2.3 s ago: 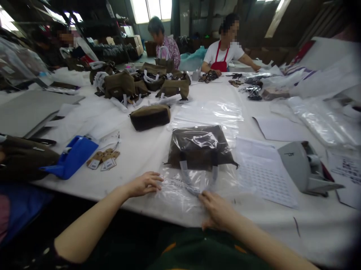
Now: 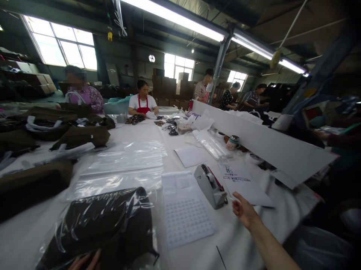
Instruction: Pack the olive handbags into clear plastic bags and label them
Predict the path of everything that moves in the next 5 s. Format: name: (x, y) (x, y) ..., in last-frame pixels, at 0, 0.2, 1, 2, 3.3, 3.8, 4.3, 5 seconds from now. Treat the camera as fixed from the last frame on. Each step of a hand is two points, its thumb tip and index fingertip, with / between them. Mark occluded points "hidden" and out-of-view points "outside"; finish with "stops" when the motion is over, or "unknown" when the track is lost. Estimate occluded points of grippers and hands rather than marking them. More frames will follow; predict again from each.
olive handbag in clear plastic bag: hidden (100, 236) (96, 262) (103, 249) outside (90, 269) (98, 266) (102, 254)
right hand: (229, 193)/(229, 196) (228, 211)/(237, 215) (85, 261)/(91, 247) outside outside outside (142, 227)/(141, 217) (224, 190)/(226, 185)

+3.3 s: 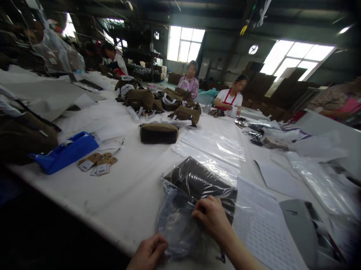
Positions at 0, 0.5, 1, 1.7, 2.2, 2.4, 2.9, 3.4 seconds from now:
right hand: (196, 211)/(197, 216) (195, 198)/(197, 198) (243, 205)/(240, 197) outside (343, 266)/outside (252, 213)/(260, 222) (198, 192)/(199, 178) (207, 259)/(192, 250)

